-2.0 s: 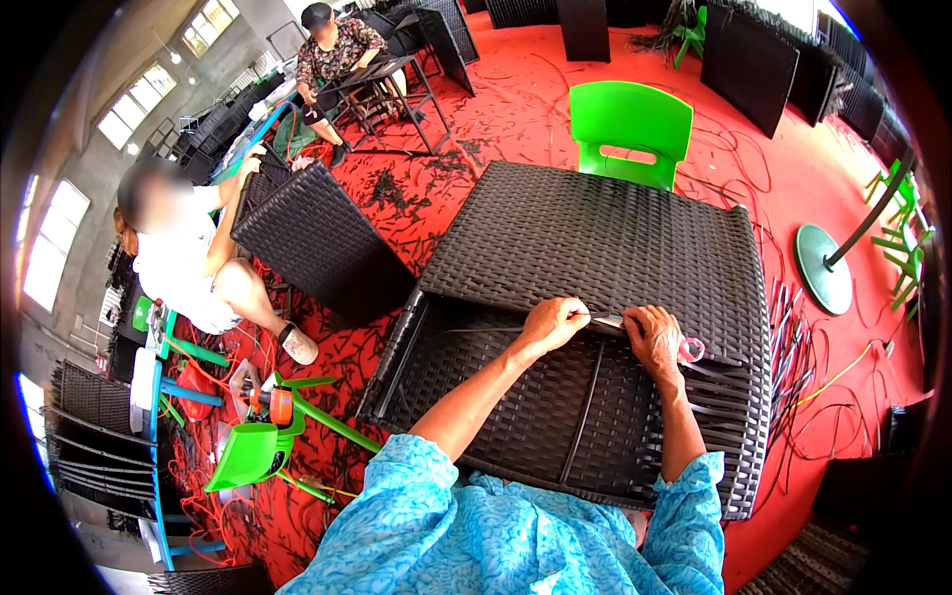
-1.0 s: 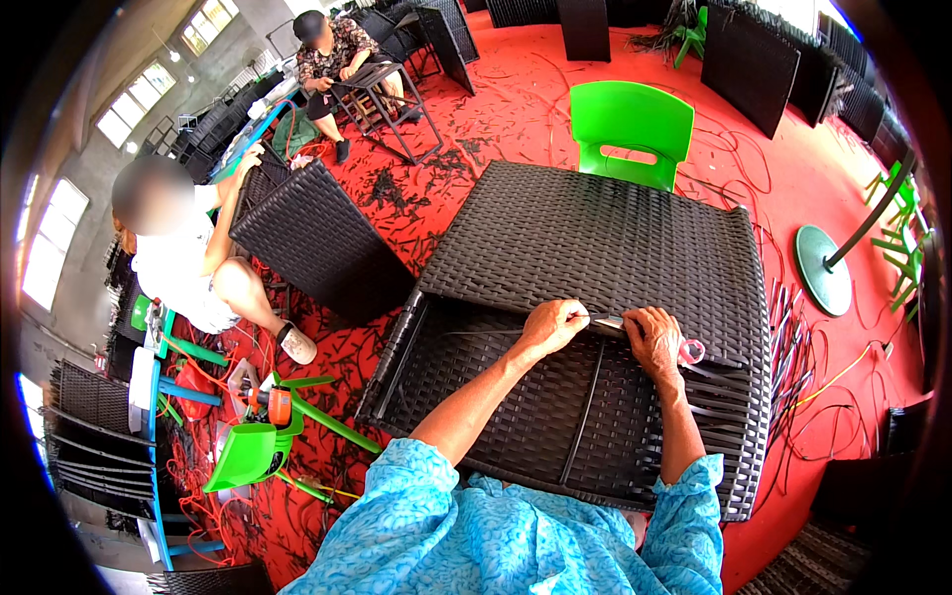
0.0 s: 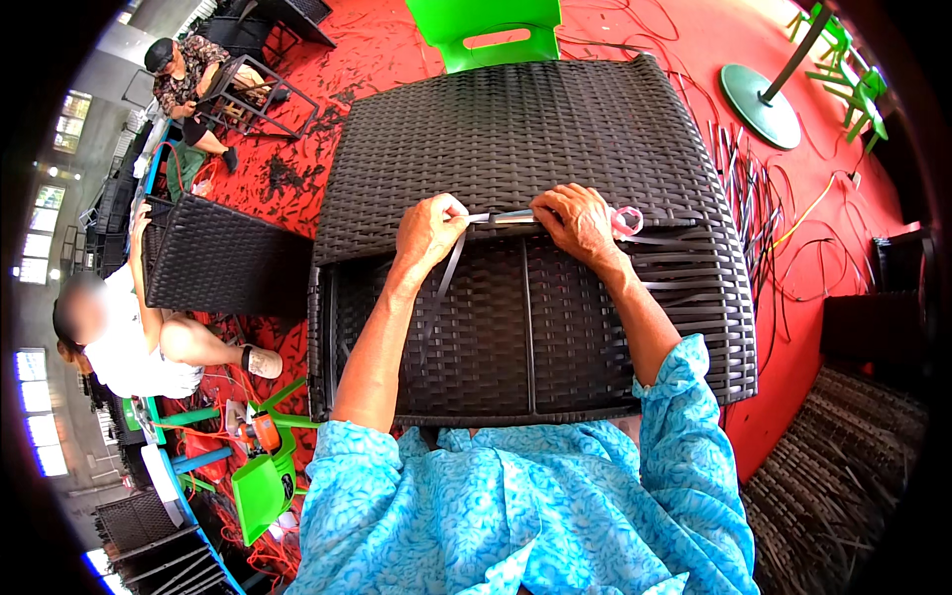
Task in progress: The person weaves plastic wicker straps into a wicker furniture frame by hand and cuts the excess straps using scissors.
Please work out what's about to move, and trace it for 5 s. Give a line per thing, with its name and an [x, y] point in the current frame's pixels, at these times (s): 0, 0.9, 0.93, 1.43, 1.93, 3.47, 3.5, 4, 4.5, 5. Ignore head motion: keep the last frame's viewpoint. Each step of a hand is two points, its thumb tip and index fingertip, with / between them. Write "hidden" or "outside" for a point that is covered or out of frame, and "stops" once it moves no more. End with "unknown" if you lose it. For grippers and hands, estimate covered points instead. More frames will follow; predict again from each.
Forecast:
pink-handled scissors: [573, 220] [564, 215] [569, 216] [571, 217] [574, 216] [570, 211] [574, 211] [599, 194] [549, 220] [581, 185]
long black plastic wicker strap: [449, 272] [463, 270] [468, 271] [470, 294] [476, 290] [480, 292] [487, 293] [534, 289] [512, 235] [554, 237]
left hand: [465, 217]/[460, 215] [477, 209]/[471, 209] [480, 209]/[474, 210] [476, 212]/[481, 204] [486, 214]/[507, 205] [470, 211]/[463, 214] [472, 212]/[465, 214] [485, 216]/[478, 219] [492, 217]/[489, 217] [487, 225]/[481, 211]
right hand: [540, 206]/[543, 203] [533, 206]/[535, 201] [535, 208]/[537, 202] [535, 213]/[537, 204] [538, 211]/[541, 204] [540, 200]/[538, 193] [543, 201]/[541, 194] [579, 212]/[591, 197] [521, 220]/[530, 213] [556, 191]/[569, 195]

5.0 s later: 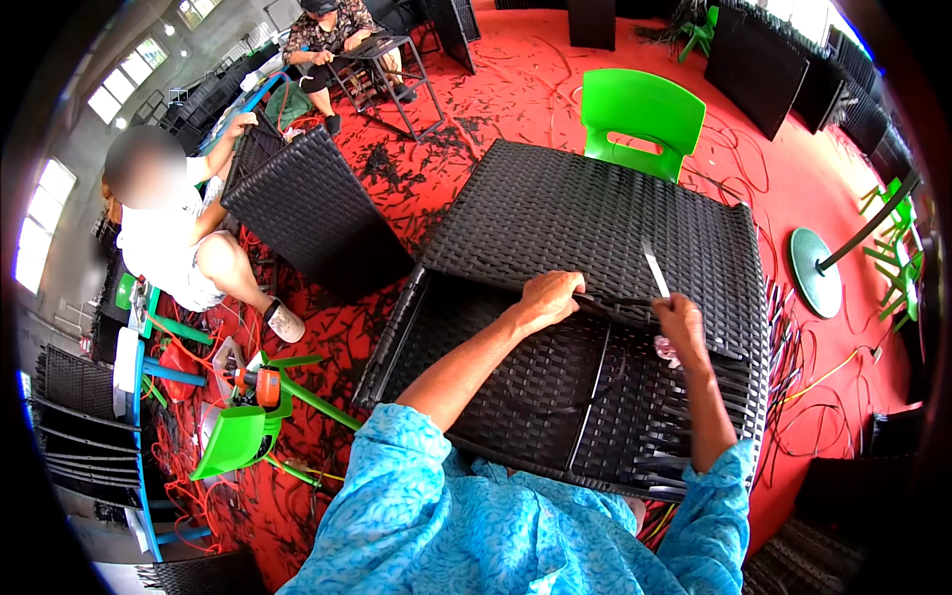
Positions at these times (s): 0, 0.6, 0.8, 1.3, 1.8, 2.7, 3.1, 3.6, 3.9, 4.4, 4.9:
pink-handled scissors: [666, 300] [838, 414] [843, 478] [841, 506] [827, 517] [708, 365] [691, 345] [685, 332] [683, 330] [696, 336] [704, 327]
long black plastic wicker strap: [631, 335] [703, 340] [727, 372] [729, 383] [720, 389] [562, 358] [453, 314] [442, 324] [475, 337] [595, 367] [583, 324]
left hand: [582, 303]/[582, 289] [560, 273]/[557, 269] [570, 286]/[574, 277] [567, 287]/[570, 281] [594, 314]/[595, 290] [414, 200]/[427, 200] [195, 257]/[197, 257] [234, 262]/[237, 253] [325, 241]/[326, 236] [616, 287]/[610, 286] [606, 292]/[594, 287]
right hand: [646, 298]/[653, 305] [846, 396]/[839, 406] [852, 444]/[846, 452] [854, 483]/[848, 487] [845, 492]/[837, 500] [712, 371]/[712, 352] [684, 343]/[681, 329] [680, 333]/[677, 321] [668, 328]/[672, 321] [642, 325]/[646, 308] [557, 361]/[568, 331]

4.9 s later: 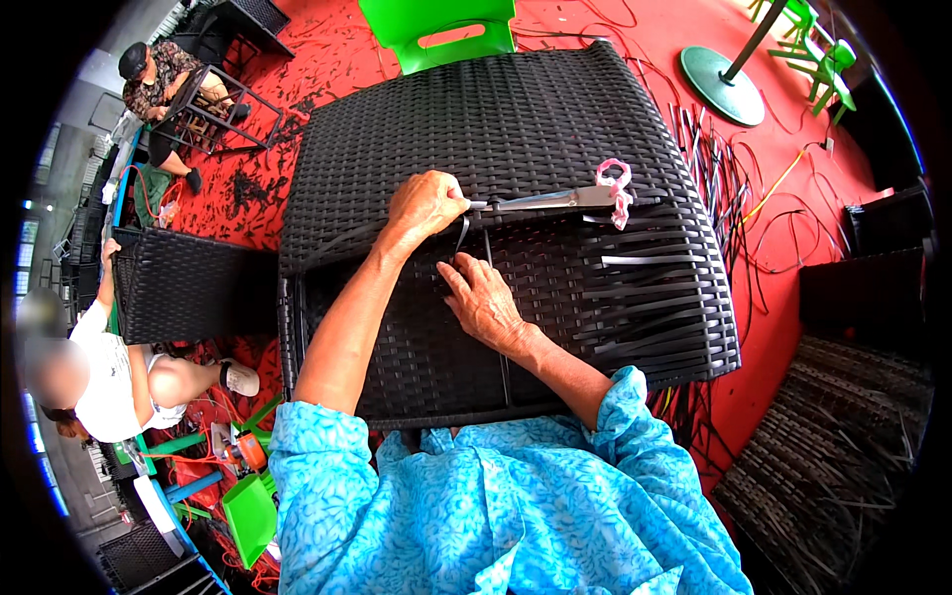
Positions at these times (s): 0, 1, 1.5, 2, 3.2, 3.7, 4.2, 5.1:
pink-handled scissors: [571, 199] [571, 199] [571, 199] [571, 199] [571, 199] [571, 199] [571, 199] [614, 179]
long black plastic wicker strap: [457, 245] [402, 259] [419, 253] [426, 250] [497, 212] [564, 153] [571, 43] [650, 159]
left hand: [464, 201]/[450, 202] [487, 212]/[476, 214] [483, 199]/[479, 200] [490, 200]/[493, 200] [483, 202]/[479, 205] [543, 192]/[539, 171] [566, 69]/[569, 79] [652, 94]/[648, 69]
right hand: [452, 295]/[443, 261] [511, 215]/[516, 205] [508, 208]/[508, 201] [508, 202]/[509, 200] [515, 194]/[525, 193] [627, 96]/[635, 103] [625, 141]/[618, 126] [608, 154]/[603, 134]

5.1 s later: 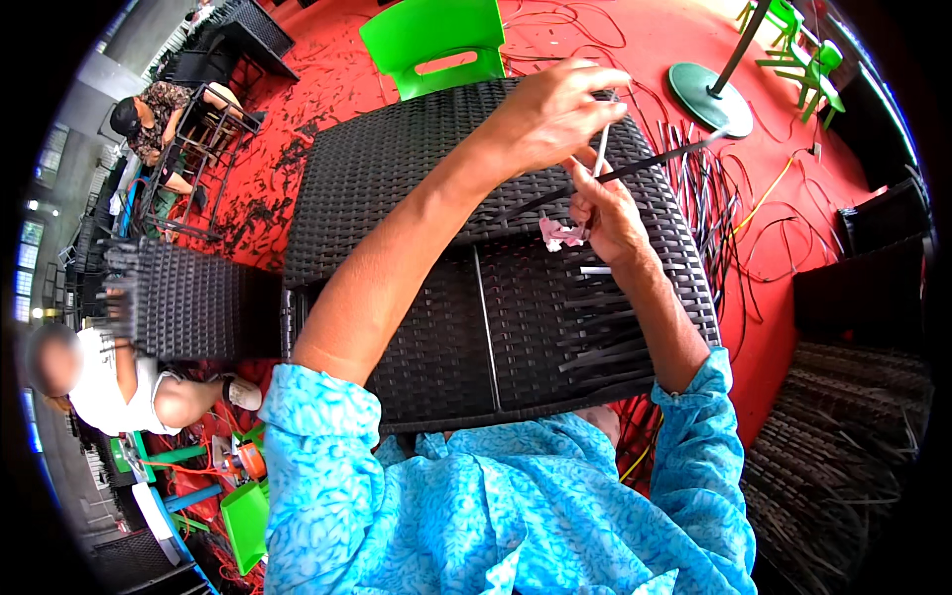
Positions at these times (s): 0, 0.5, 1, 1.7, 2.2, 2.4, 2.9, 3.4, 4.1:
pink-handled scissors: [588, 190] [718, 200] [782, 213] [688, 201] [548, 236] [528, 250] [537, 246] [596, 230] [590, 218]
long black plastic wicker strap: [625, 171] [626, 189] [675, 187] [554, 205] [494, 257] [501, 243] [485, 243] [403, 291] [368, 288]
left hand: [616, 108]/[614, 86] [488, 247]/[484, 217] [570, 158]/[564, 137] [447, 242]/[436, 264] [469, 277]/[453, 185] [481, 287]/[484, 213] [452, 262]/[454, 246] [231, 284]/[224, 274] [178, 361]/[171, 357]
right hand: [584, 168]/[581, 151] [732, 167]/[724, 168] [809, 171]/[799, 167] [685, 171]/[676, 171] [524, 238]/[527, 239] [506, 255]/[506, 257] [537, 236]/[537, 234] [595, 214]/[594, 212] [589, 198]/[595, 199]

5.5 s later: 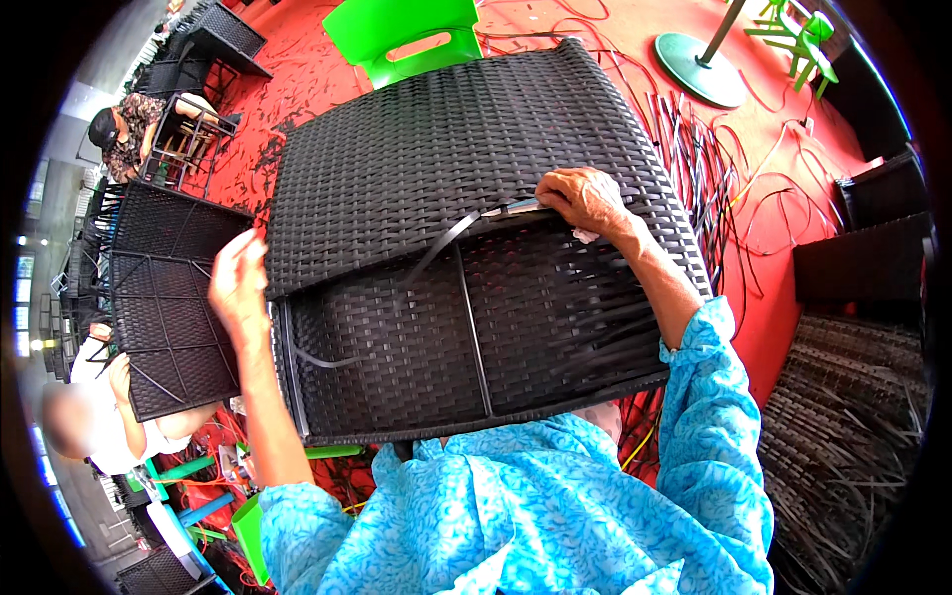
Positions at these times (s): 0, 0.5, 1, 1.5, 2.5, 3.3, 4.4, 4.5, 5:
pink-handled scissors: [547, 205] [568, 193] [568, 193] [557, 199] [552, 197] stops
long black plastic wicker strap: [409, 280] [467, 268] [468, 265] [467, 277] [476, 265] [440, 266] [441, 267] [439, 266] [473, 277]
left hand: [259, 244]/[252, 230] [490, 195]/[491, 191] [484, 202]/[482, 197] [482, 211]/[481, 206] [488, 205]/[491, 205] [464, 213]/[461, 208] [474, 208]/[477, 204] [474, 207]/[478, 204] [482, 207]/[485, 203]
right hand: [543, 193]/[545, 191] [472, 272]/[466, 257] [496, 247]/[501, 235] [564, 195]/[563, 182] [558, 197]/[557, 184] [546, 200]/[547, 186] stops

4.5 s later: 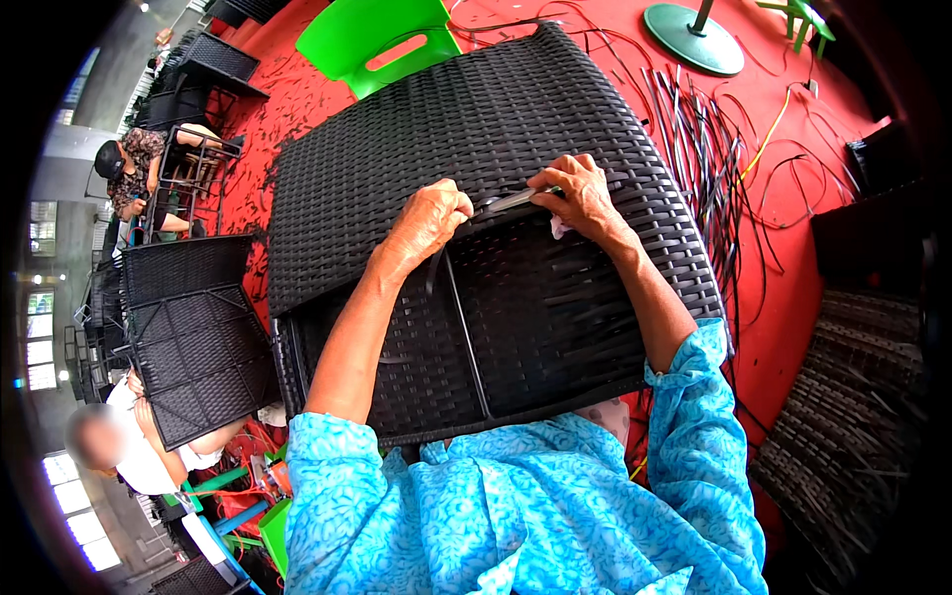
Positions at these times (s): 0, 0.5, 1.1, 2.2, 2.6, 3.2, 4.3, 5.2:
pink-handled scissors: [533, 195] [533, 196] [533, 194] [531, 195] [532, 196] [533, 194] [525, 200] [677, 161]
long black plastic wicker strap: [433, 275] [468, 282] [477, 306] [464, 282] [475, 289] [477, 292] [517, 238] [553, 177]
left hand: [462, 212]/[466, 209] [469, 211]/[472, 207] [469, 211]/[464, 208] [464, 207]/[446, 207] [474, 206]/[447, 213] [473, 209]/[471, 208] [499, 204]/[486, 193] [416, 200]/[417, 200]
right hand: [538, 195]/[535, 180] [537, 195]/[536, 180] [536, 195]/[536, 177] [535, 194]/[535, 179] [535, 195]/[535, 180] [537, 195]/[536, 179] [512, 200]/[522, 194] [659, 133]/[664, 143]

